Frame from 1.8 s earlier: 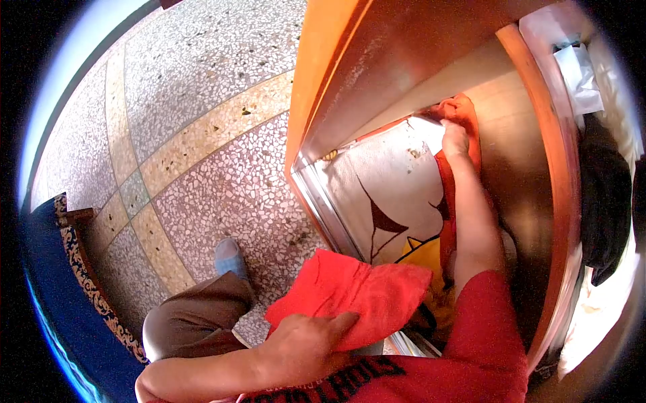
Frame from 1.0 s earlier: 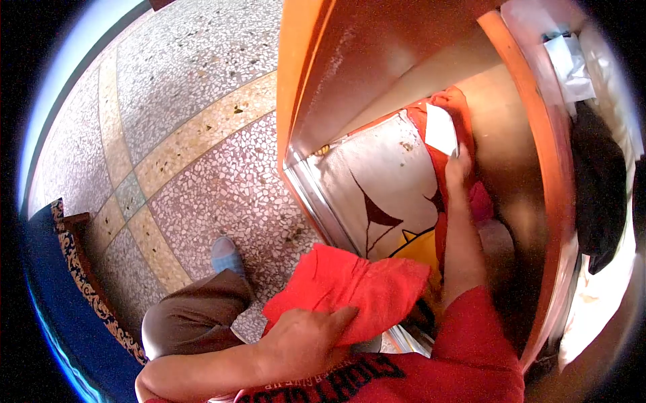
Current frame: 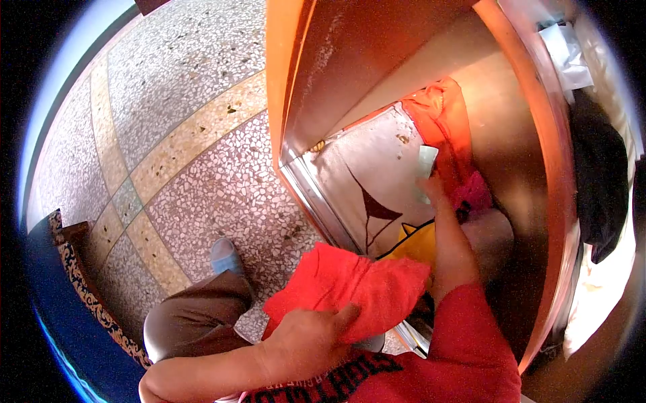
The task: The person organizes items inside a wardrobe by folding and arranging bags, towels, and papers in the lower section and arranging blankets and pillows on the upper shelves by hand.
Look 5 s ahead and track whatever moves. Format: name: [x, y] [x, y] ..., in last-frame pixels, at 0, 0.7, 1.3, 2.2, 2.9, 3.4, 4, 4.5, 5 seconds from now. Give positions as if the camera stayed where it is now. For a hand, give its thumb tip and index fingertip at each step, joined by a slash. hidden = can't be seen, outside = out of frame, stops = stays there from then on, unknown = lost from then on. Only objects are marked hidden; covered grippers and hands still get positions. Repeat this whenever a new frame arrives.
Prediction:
red towel: [348, 289] [348, 276] [350, 266] [341, 261] [315, 264] [286, 277] [313, 253] [339, 264] [338, 254]
pale green paper booklet: [426, 166] [449, 135] [439, 138] [427, 136] [427, 142] [426, 159] [427, 152] [429, 146] [419, 137]
left hand: [349, 348]/[350, 309] [351, 339]/[347, 294] [351, 334]/[337, 289] [337, 328]/[328, 281] [309, 321]/[307, 296] [293, 292]/[310, 253] [301, 287]/[324, 254] [315, 307]/[326, 274] [319, 308]/[325, 267]
right hand: [415, 179]/[420, 171] [443, 151]/[453, 146] [438, 147]/[442, 140] [434, 140]/[433, 125] [433, 149]/[433, 138] [427, 172]/[436, 159] [423, 161]/[432, 153] [431, 158]/[434, 146] [426, 140]/[429, 131]

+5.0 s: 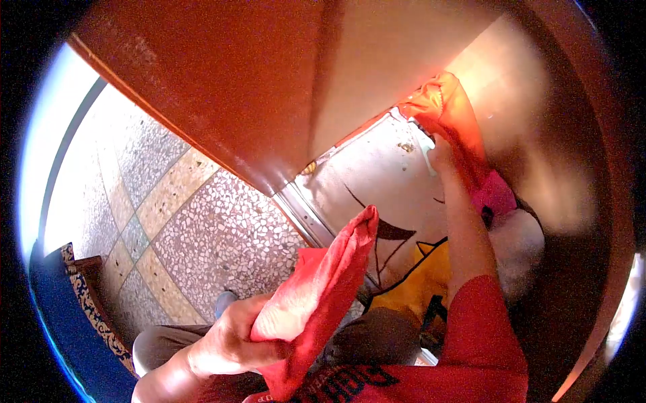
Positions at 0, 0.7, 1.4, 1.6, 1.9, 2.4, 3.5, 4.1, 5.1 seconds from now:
red towel: [315, 292] [307, 286] [300, 286] [297, 287] [302, 290] [299, 287] [307, 300] [302, 298] [299, 305]
pale green paper booklet: [424, 143] [419, 133] [411, 119] [421, 124] [415, 134] [418, 118] [420, 129] [399, 130] [406, 127]
left hand: [290, 356]/[301, 307] [280, 349]/[290, 302] [276, 349]/[286, 303] [271, 354]/[284, 306] [272, 355]/[288, 308] [272, 355]/[285, 313] [272, 367]/[288, 325] [269, 370]/[284, 330] [268, 373]/[282, 334]
right hand: [432, 144]/[434, 134] [432, 141]/[430, 128] [429, 129]/[425, 122] [433, 137]/[430, 130] [430, 140]/[427, 130] [435, 120]/[433, 116] [433, 137]/[431, 131] [412, 131]/[413, 128] [426, 125]/[425, 128]

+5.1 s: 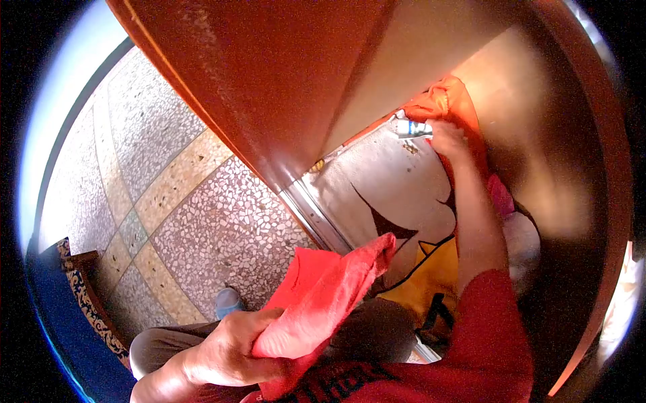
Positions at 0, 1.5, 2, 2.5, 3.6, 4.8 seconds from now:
red towel: [319, 304] [307, 312] [302, 312] [361, 281] [475, 278] [423, 261]
pale green paper booklet: [413, 129] [408, 137] [413, 136] [433, 191] [463, 189] [425, 189]
left hand: [289, 373]/[302, 334] [278, 382]/[294, 334] [282, 377]/[294, 327] [322, 353]/[333, 292] [436, 262]/[449, 238] [360, 188]/[359, 179]
right hand: [433, 128]/[431, 131] [420, 144]/[418, 139] [429, 159]/[424, 146] [435, 199]/[430, 191] [466, 194]/[465, 183] [425, 187]/[429, 168]

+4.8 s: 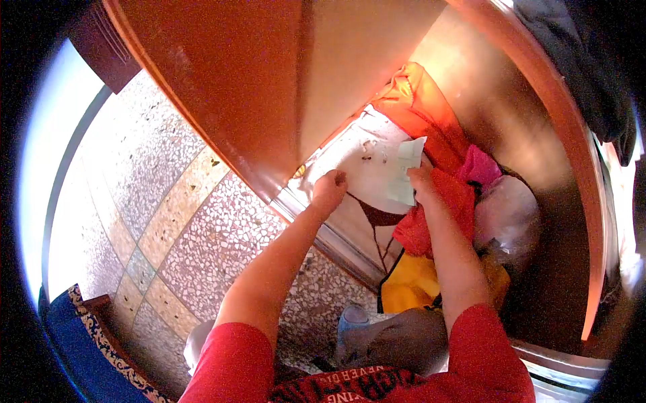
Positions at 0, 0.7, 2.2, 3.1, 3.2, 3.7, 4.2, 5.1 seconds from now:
pale green paper booklet: [406, 171] [396, 177] [379, 149] [389, 171] [394, 177] stops
small brown debris bits: [367, 153] [367, 153] [367, 153] [367, 153] [367, 153] [359, 162] [366, 172] [334, 207]
left hand: [344, 184]/[341, 176] [341, 186]/[338, 181] [351, 187]/[352, 184] [308, 190]/[310, 179] [307, 187]/[309, 179] [337, 192]/[337, 196] [340, 194]/[343, 192] [328, 197]/[330, 199]
right hand: [405, 169]/[405, 151] [399, 182]/[399, 167] [395, 154]/[384, 139] [395, 176]/[399, 161] [401, 174]/[407, 160] [349, 171]/[349, 148] [359, 175]/[356, 172] [361, 175]/[360, 169]

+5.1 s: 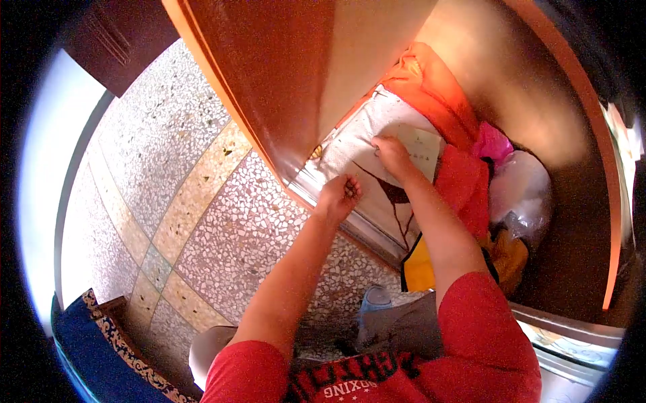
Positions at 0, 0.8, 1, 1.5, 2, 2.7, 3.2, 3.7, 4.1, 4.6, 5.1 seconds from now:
pale green paper booklet: [418, 151] [418, 151] [418, 151] [418, 151] [418, 151] [418, 151] [401, 160] [369, 136] stops
small brown debris bits: [350, 188] [353, 185] [353, 180] [349, 184] [335, 186] [343, 189] [341, 192] [355, 184] hidden hidden hidden
left hand: [346, 176]/[349, 178] [357, 171]/[365, 172] [347, 168]/[354, 168] [346, 176]/[352, 179] [333, 170]/[332, 173] [344, 176]/[345, 179] [341, 170]/[340, 176] [357, 164]/[356, 167] [390, 166]/[385, 170] [401, 164]/[391, 169] [418, 160]/[411, 167]
right hand: [377, 153]/[376, 147] [360, 183]/[356, 178] [369, 167]/[366, 164] [379, 175]/[380, 171] [339, 141]/[341, 133] [382, 155]/[382, 149] [416, 166]/[425, 159] [412, 188]/[414, 178] [424, 300]/[429, 289] [428, 284]/[429, 280] [442, 293]/[445, 286]

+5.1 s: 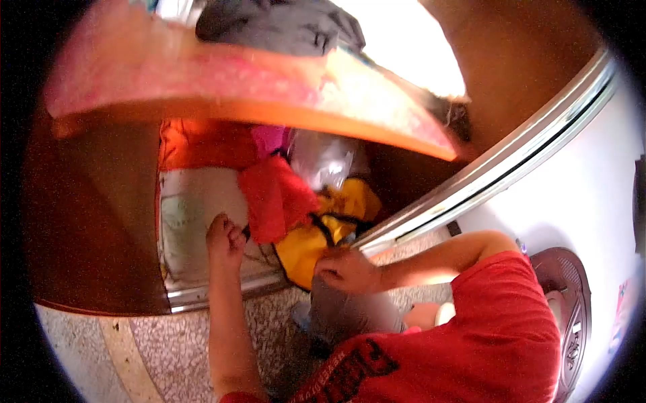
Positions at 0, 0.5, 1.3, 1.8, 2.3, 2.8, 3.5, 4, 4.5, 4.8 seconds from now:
left hand: [223, 215]/[222, 224] [213, 211]/[211, 223] [311, 224]/[309, 216] outside unknown
right hand: [322, 276]/[319, 270] [300, 273]/[298, 269] [316, 338]/[311, 334] [462, 356]/[448, 353] [576, 362]/[554, 363] unknown

